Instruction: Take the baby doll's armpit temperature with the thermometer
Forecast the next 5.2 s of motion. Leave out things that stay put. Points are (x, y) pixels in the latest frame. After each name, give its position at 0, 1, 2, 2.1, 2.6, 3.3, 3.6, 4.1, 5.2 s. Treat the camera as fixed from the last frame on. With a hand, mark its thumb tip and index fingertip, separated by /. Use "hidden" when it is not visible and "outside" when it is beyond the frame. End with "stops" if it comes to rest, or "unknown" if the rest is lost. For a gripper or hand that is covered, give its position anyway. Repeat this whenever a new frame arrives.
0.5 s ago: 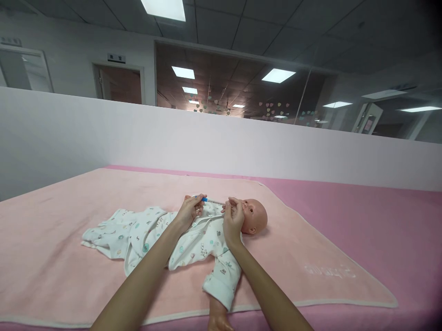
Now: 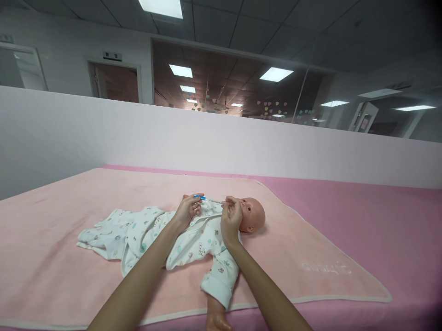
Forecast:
glass thermometer with blue end: (215, 201) (214, 203) (279, 264) (270, 264) stops
left hand: (201, 198)/(202, 195) (200, 194)/(196, 206) (223, 207)/(226, 207) (227, 216)/(230, 211) (223, 218)/(226, 210) (224, 221)/(226, 212) (224, 220)/(227, 213) (223, 218)/(225, 215) (224, 220)/(225, 221)
right hand: (227, 203)/(227, 198) (229, 203)/(230, 197) (294, 272)/(294, 270) (284, 272)/(282, 271) (229, 220)/(224, 215) (232, 219)/(226, 212) (231, 219)/(226, 213) (230, 219)/(225, 214) (232, 221)/(224, 218)

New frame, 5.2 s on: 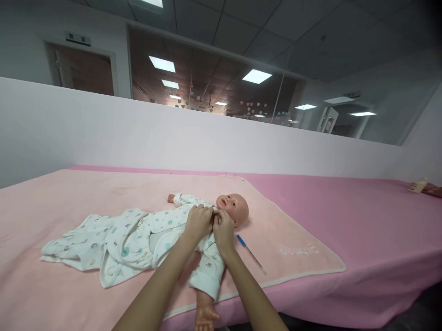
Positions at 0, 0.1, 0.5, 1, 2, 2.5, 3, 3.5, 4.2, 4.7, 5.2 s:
left hand: (210, 216)/(211, 217) (210, 216)/(212, 217) (209, 214)/(211, 213) (209, 215)/(209, 213) (207, 214)/(209, 215) (206, 210)/(210, 211) (207, 211)/(210, 214) (207, 214)/(210, 215) (197, 223)/(201, 215) (193, 220)/(198, 217) (193, 218)/(198, 216)
right hand: (218, 217)/(210, 215) (218, 216)/(211, 214) (215, 215)/(212, 212) (215, 215)/(211, 212) (215, 214)/(212, 213) (216, 216)/(210, 214) (216, 218)/(209, 216) (217, 218)/(210, 217) (202, 218)/(196, 211) (203, 215)/(199, 216) (203, 215)/(198, 214)

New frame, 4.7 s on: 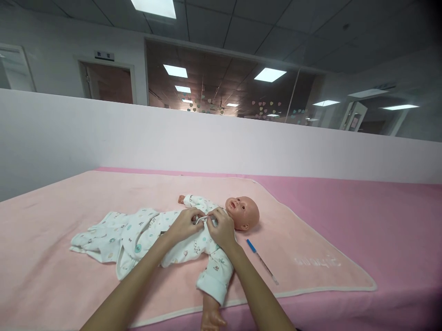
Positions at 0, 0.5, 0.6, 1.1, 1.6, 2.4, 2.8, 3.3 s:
left hand: (202, 221)/(207, 219) (201, 220)/(207, 218) (201, 220)/(208, 212) (201, 220)/(208, 213) (201, 220)/(209, 209) (201, 222)/(204, 212) (200, 218)/(205, 218) (203, 219)/(206, 221)

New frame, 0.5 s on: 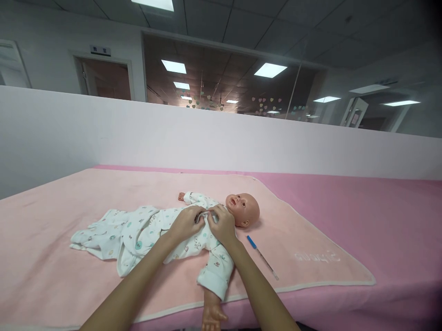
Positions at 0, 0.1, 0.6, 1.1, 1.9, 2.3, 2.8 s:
left hand: (202, 217)/(207, 215) (201, 217)/(209, 210) (201, 217)/(208, 210) (201, 218)/(209, 207) (201, 219)/(204, 209) (200, 215)/(205, 216) (203, 216)/(206, 218)

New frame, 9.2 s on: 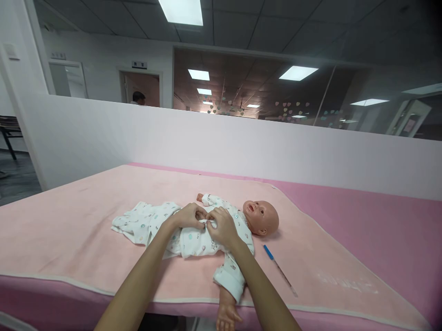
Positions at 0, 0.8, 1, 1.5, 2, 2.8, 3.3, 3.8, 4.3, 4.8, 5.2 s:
glass thermometer with blue end: (280, 270) (280, 270) (280, 270) (280, 270) (280, 270) (280, 270) (280, 270) (280, 270) (282, 272) (278, 257) (243, 208)
left hand: (201, 227)/(208, 224) (201, 227)/(217, 204) (201, 227)/(218, 204) (204, 221)/(216, 208) (207, 220)/(215, 210) unknown

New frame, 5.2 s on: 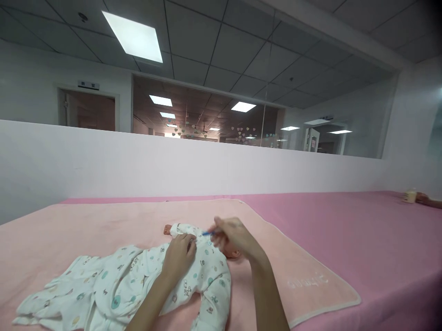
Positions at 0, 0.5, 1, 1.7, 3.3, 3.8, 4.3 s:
glass thermometer with blue end: (213, 233) (228, 252) (243, 269) (245, 276) stops
left hand: (192, 240)/(197, 240) (195, 239)/(198, 243) (210, 248)/(213, 237) (207, 244)/(210, 246) (207, 244)/(215, 246) (206, 243)/(212, 244) (207, 244)/(212, 242)
right hand: (217, 218)/(211, 239) (198, 208)/(188, 229) (239, 266)/(236, 269) (260, 309)/(251, 289) unknown

